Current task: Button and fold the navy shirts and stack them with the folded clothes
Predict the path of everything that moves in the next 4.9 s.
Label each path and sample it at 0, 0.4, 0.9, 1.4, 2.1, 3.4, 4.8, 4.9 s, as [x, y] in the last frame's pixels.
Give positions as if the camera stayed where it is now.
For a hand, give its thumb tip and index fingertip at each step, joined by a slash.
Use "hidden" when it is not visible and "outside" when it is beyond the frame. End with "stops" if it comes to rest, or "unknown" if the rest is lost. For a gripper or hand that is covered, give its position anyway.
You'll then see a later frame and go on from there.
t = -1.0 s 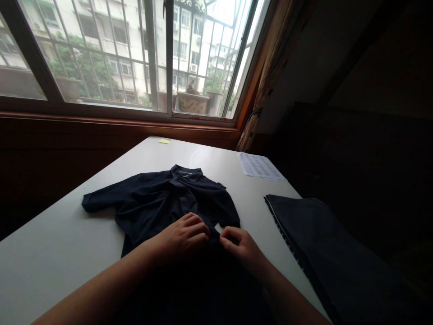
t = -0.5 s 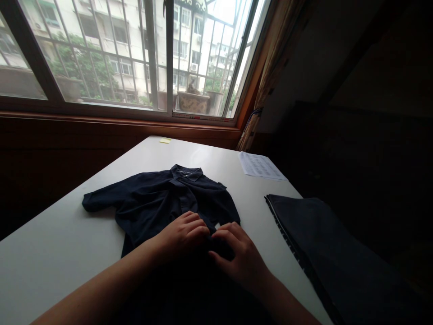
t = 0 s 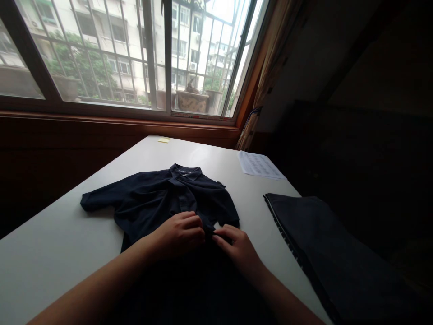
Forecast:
left hand: [203, 239]/[204, 240] [197, 241]/[198, 241] [200, 243]/[196, 246] [199, 242]/[198, 245] [202, 242]/[197, 246] [206, 244]/[195, 254] [206, 247]/[204, 246] [206, 249]/[204, 247]

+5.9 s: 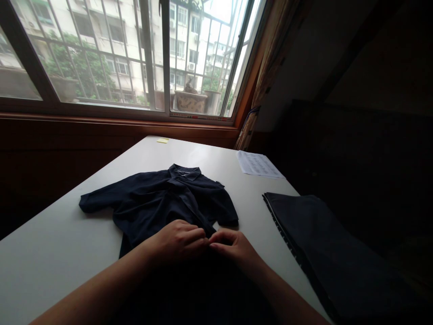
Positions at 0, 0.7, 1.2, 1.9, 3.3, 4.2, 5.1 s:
navy short-sleeved shirt: [188, 233] [188, 233] [188, 233] [188, 233] [187, 234] [191, 235] [182, 252]
left hand: [205, 248]/[204, 246] [204, 247]/[202, 246] [203, 248]/[200, 247] [204, 250]/[203, 248] [198, 241]/[203, 242] [201, 236]/[197, 238] outside
right hand: [210, 246]/[209, 244] [213, 245]/[210, 242] [214, 246]/[208, 243] [214, 245]/[209, 246] [227, 225]/[225, 221] [252, 210]/[246, 207] [235, 283]/[231, 259]

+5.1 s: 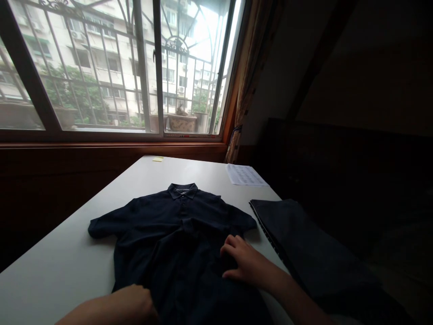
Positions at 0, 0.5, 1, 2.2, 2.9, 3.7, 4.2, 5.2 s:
navy short-sleeved shirt: [181, 257] [183, 274] [176, 278] [173, 265] [173, 241] [174, 244] [177, 243] [181, 225]
left hand: outside [135, 288]/[152, 272] unknown
right hand: [227, 280]/[223, 260] outside [237, 234]/[238, 223] [220, 219]/[220, 213] [214, 193]/[216, 188] [239, 213]/[235, 212] [215, 229]/[213, 219] [215, 194]/[214, 189]

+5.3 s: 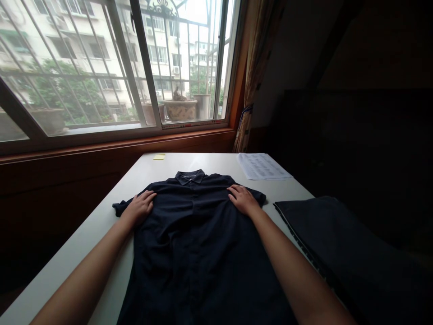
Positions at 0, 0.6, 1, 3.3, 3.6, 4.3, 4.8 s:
navy short-sleeved shirt: [194, 237] [193, 225] [193, 224] [199, 265] [201, 281] [204, 275] [202, 270]
right hand: [230, 195]/[227, 189] [228, 188]/[226, 183] [234, 192]/[231, 187] outside outside outside outside

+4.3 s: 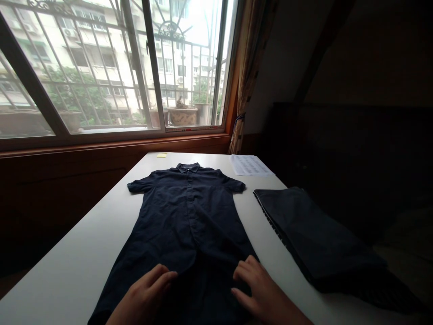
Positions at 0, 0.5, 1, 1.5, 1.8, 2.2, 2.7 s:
left hand: [167, 285]/[178, 280] [147, 295]/[171, 284] [166, 286]/[177, 283] [164, 289]/[178, 286] [162, 285]/[177, 280] [161, 281]/[176, 278] [200, 304]/[194, 315]
right hand: [239, 292]/[236, 287] [237, 271]/[231, 264] [241, 255]/[238, 247] [238, 248]/[236, 241] [239, 248]/[237, 241] [240, 248]/[238, 241] [238, 251]/[237, 241]

